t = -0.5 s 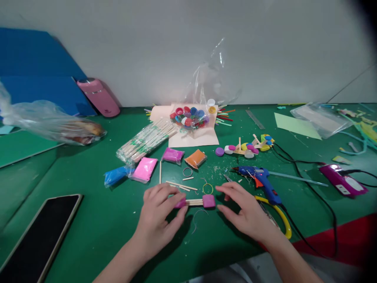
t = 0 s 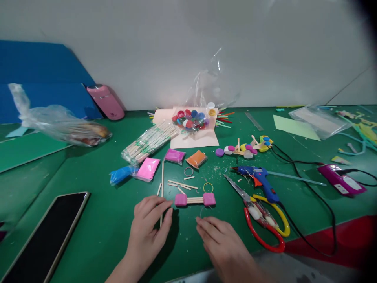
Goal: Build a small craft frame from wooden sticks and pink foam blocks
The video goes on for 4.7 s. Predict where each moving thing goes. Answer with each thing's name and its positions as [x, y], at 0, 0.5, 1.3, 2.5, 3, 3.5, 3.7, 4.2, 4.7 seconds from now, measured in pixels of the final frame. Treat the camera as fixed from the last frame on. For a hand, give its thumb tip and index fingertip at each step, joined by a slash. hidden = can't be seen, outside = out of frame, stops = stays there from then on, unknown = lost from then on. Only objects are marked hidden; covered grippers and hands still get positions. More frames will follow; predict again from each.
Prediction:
left hand: [169, 211]/[174, 205] [177, 209]/[182, 201] [196, 201]/[198, 199] [195, 199]/[198, 202] stops
right hand: [207, 242]/[194, 229] [256, 244]/[246, 225] [210, 204]/[203, 191] [209, 202]/[202, 197] stops

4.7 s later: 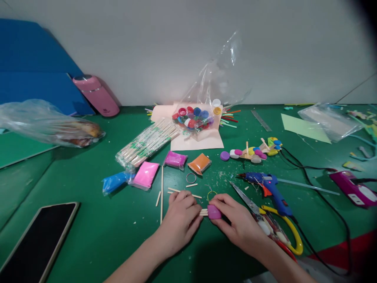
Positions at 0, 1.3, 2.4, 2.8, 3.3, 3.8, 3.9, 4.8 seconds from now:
left hand: [200, 214]/[203, 216] [200, 214]/[203, 217] [201, 220]/[205, 205] [182, 212]/[184, 198] [162, 206]/[164, 198] [161, 204]/[163, 197] [161, 204]/[163, 196] [167, 201]/[171, 196]
right hand: [215, 216]/[208, 210] [216, 216]/[207, 209] [227, 221]/[221, 197] [273, 227]/[269, 213] [279, 201]/[278, 192] [290, 210]/[292, 196] [287, 223]/[286, 206] [236, 209]/[228, 188]

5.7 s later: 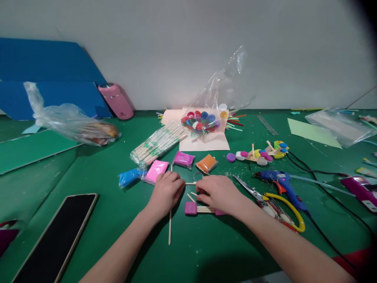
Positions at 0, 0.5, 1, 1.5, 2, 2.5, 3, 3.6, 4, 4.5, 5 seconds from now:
short wooden stick: hidden hidden hidden hidden hidden hidden [204, 173] [214, 219] [214, 214] [214, 214] [212, 212]
short wooden stick: hidden hidden hidden hidden hidden hidden [204, 176] [214, 227] [215, 224] [214, 222] [212, 220]
left hand: [184, 184]/[185, 186] [183, 185]/[184, 185] [182, 183]/[184, 184] [182, 183]/[184, 183] [169, 175]/[171, 169] [175, 182]/[178, 182] [172, 187]/[175, 187] [217, 224]/[219, 235] [216, 220]/[221, 233] [213, 216]/[217, 229] [210, 213]/[214, 223]
right hand: [199, 197]/[201, 195] [195, 191]/[196, 189] [197, 188]/[196, 189] [194, 194]/[197, 189] [199, 189]/[196, 188] [197, 189]/[194, 189] [203, 172]/[199, 172] [213, 220]/[210, 216] [214, 216]/[211, 202] [213, 211]/[211, 198] [212, 211]/[211, 199]

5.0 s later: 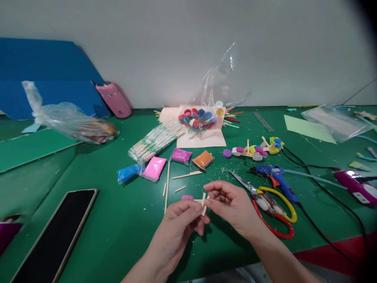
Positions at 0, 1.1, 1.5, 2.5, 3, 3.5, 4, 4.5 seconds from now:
short wooden stick: [204, 202] [206, 203] [213, 202] [208, 198] [205, 198] [206, 197] [206, 195] [210, 202]
short wooden stick: [164, 189] [164, 189] [164, 189] [197, 191] [203, 200] [203, 198] [204, 197] [209, 205]
short wooden stick: [204, 209] [212, 204] [214, 203] [209, 202] [206, 200] [207, 198] [207, 197] [208, 201]
left hand: [203, 204]/[207, 213] [210, 214]/[212, 216] [162, 191]/[162, 194] [197, 195]/[195, 200] [205, 196]/[201, 203] [206, 195]/[202, 202] [205, 194]/[204, 201] [210, 211]/[216, 208]
right hand: [205, 202]/[204, 191] [204, 200]/[208, 208] [212, 194]/[215, 204] [206, 194]/[211, 202] [203, 195]/[210, 202] [204, 192]/[211, 200] [204, 191]/[209, 199] [209, 203]/[211, 208]

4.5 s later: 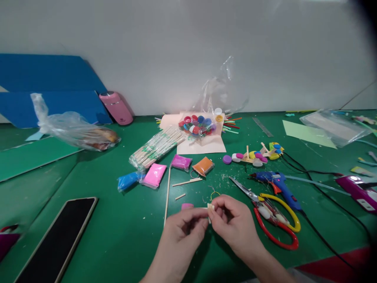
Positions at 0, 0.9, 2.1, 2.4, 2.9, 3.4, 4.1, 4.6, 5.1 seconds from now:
short wooden stick: [210, 211] [209, 216] [209, 209] [212, 213] [196, 205] [172, 197] [166, 198] [165, 201] [189, 199]
short wooden stick: [209, 214] [208, 216] hidden hidden [194, 205] [170, 197] [164, 199] [163, 202] [188, 199]
short wooden stick: [196, 179] [196, 179] [196, 179] [196, 179] [196, 179] [196, 179] hidden hidden [197, 204]
short wooden stick: [209, 209] [212, 216] hidden hidden hidden [195, 189] stops
left hand: [210, 220]/[216, 217] [217, 226]/[214, 236] [216, 219]/[213, 227] [212, 213]/[214, 223] [201, 210]/[201, 221] [179, 202]/[178, 209] [173, 205]/[173, 209] [172, 207]/[171, 213] [197, 206]/[197, 216]
right hand: [209, 212]/[211, 217] [209, 218]/[213, 227] [206, 208]/[211, 214] [208, 203]/[214, 212] [206, 183]/[207, 187] [196, 180]/[197, 181] [193, 179]/[194, 181] [191, 179]/[192, 178] [194, 195]/[197, 199]

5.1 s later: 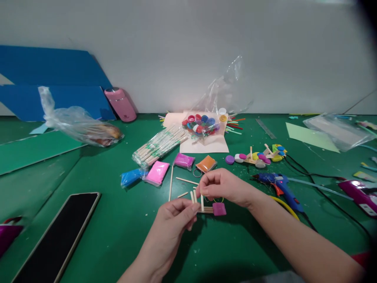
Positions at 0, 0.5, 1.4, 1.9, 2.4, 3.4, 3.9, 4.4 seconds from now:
short wooden stick: [194, 197] [201, 196] [207, 195] [207, 196] [212, 198] [216, 211] [220, 227] [220, 247]
short wooden stick: [192, 197] [199, 196] [204, 195] hidden hidden hidden hidden hidden
short wooden stick: [202, 202] [204, 195] [209, 195] hidden hidden hidden hidden hidden
left hand: [201, 204]/[201, 214] [207, 203]/[205, 212] [213, 201]/[211, 209] [211, 204]/[213, 210] [217, 208]/[216, 214] [224, 223]/[226, 226] [230, 237]/[233, 243] [231, 254]/[237, 265]
right hand: [199, 193]/[201, 197] [206, 192]/[203, 193] [208, 195]/[212, 203] [208, 200]/[209, 203] [207, 199]/[211, 204] [213, 214]/[214, 219] [218, 230]/[217, 240] [222, 246]/[218, 256]

